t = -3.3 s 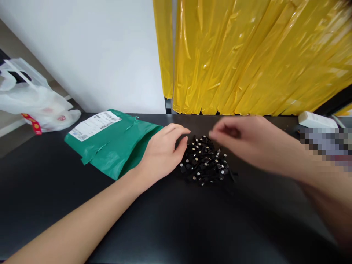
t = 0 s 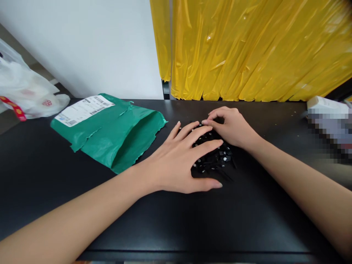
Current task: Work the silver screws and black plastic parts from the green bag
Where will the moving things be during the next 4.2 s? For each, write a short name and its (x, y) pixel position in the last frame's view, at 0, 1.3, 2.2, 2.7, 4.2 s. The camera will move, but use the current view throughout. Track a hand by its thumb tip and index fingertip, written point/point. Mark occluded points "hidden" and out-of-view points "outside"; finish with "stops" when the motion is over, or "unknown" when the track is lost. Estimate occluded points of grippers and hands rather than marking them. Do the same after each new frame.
pile of black plastic parts with silver screws: (213, 153) (206, 150) (209, 139) (203, 138) (203, 138)
black plastic lever piece: hidden (215, 110) (214, 112) (213, 114) (206, 127)
left hand: (214, 182)/(220, 143) (197, 137)/(199, 126) (215, 162)/(215, 123) (210, 107)/(213, 100) (208, 124)/(206, 117)
right hand: (203, 121)/(205, 124) (219, 106)/(221, 101) (213, 149)/(215, 144) (207, 117)/(205, 108) (200, 141)/(205, 117)

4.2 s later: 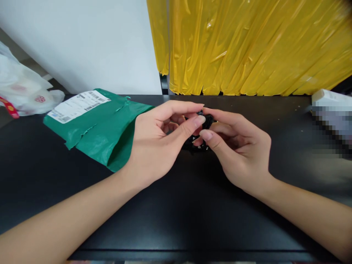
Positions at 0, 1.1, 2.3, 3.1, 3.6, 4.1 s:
pile of black plastic parts with silver screws: (198, 141) (198, 141) (206, 132) (241, 130) (253, 129) (239, 132)
black plastic lever piece: (205, 121) (205, 129) (223, 115) hidden hidden hidden
left hand: (208, 118)/(205, 110) (204, 120)/(202, 129) (213, 151)/(201, 116) (252, 155)/(242, 113) (281, 142)/(261, 107) (253, 116)/(241, 104)
right hand: (199, 136)/(204, 110) (202, 140)/(203, 116) (222, 121)/(216, 112) (254, 123)/(247, 121) (278, 124)/(270, 120) (250, 126)/(242, 124)

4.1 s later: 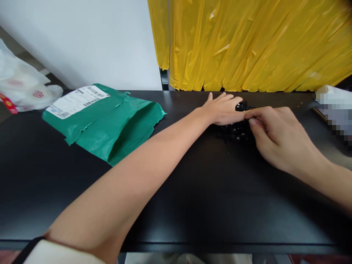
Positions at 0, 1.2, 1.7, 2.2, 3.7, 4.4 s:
pile of black plastic parts with silver screws: (240, 128) (266, 140) (269, 141) (281, 132) stops
left hand: (255, 112)/(242, 100) (300, 101)/(279, 110) (324, 90)/(290, 116) (294, 74)/(284, 77) (205, 113)/(201, 112) (207, 102)/(201, 100)
right hand: (251, 123)/(243, 121) (279, 132)/(274, 124) (283, 133)/(280, 126) (259, 102)/(254, 91) (202, 126)/(204, 113) (203, 127)/(205, 115)

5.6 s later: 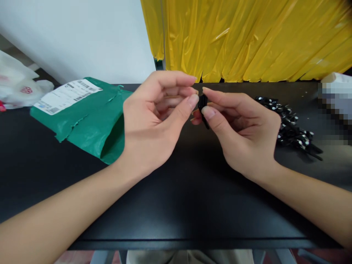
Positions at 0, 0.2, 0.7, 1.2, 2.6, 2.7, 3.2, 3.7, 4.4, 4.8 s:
left hand: (201, 98)/(199, 88) (199, 98)/(197, 93) (207, 98)/(200, 106) (202, 95)/(204, 102) (211, 93)/(197, 107) (215, 99)/(199, 107) (204, 99)/(200, 107) (205, 101)/(199, 102) (202, 97)/(199, 104) (198, 95)/(198, 108)
right hand: (202, 114)/(200, 96) (202, 115)/(201, 96) (203, 113)/(201, 92) (203, 114)/(203, 90) (200, 115)/(199, 91) (200, 114)/(200, 91) (201, 113)/(200, 88) (200, 114)/(195, 91) (200, 113)/(201, 90) (201, 113)/(198, 91)

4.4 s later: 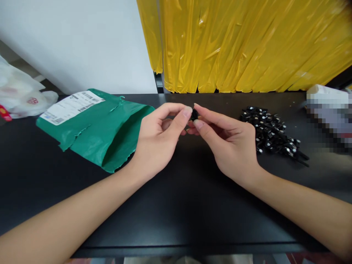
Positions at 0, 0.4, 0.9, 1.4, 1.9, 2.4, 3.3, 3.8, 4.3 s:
black plastic lever piece: (194, 115) (194, 116) (193, 117) (195, 115) (200, 133) (195, 120) (193, 121) (183, 115) (187, 115)
black plastic lever piece: hidden hidden hidden hidden hidden hidden (198, 124) (192, 151) (192, 155)
small silver screw: hidden hidden hidden (188, 115) (188, 133) hidden hidden (186, 133) (186, 133)
left hand: (195, 112)/(193, 118) (192, 110)/(192, 121) (189, 110)/(190, 126) (187, 112)/(187, 123) (184, 134)/(186, 135) (197, 123)/(195, 123) (192, 128)/(194, 128) (185, 114)/(186, 115) (178, 111)/(186, 112)
right hand: (194, 126)/(194, 107) (195, 126)/(192, 108) (193, 127)/(191, 110) (195, 121)/(195, 105) (200, 130)/(193, 131) (196, 123)/(193, 118) (204, 121)/(191, 118) (198, 148)/(186, 149) (242, 111)/(237, 113)

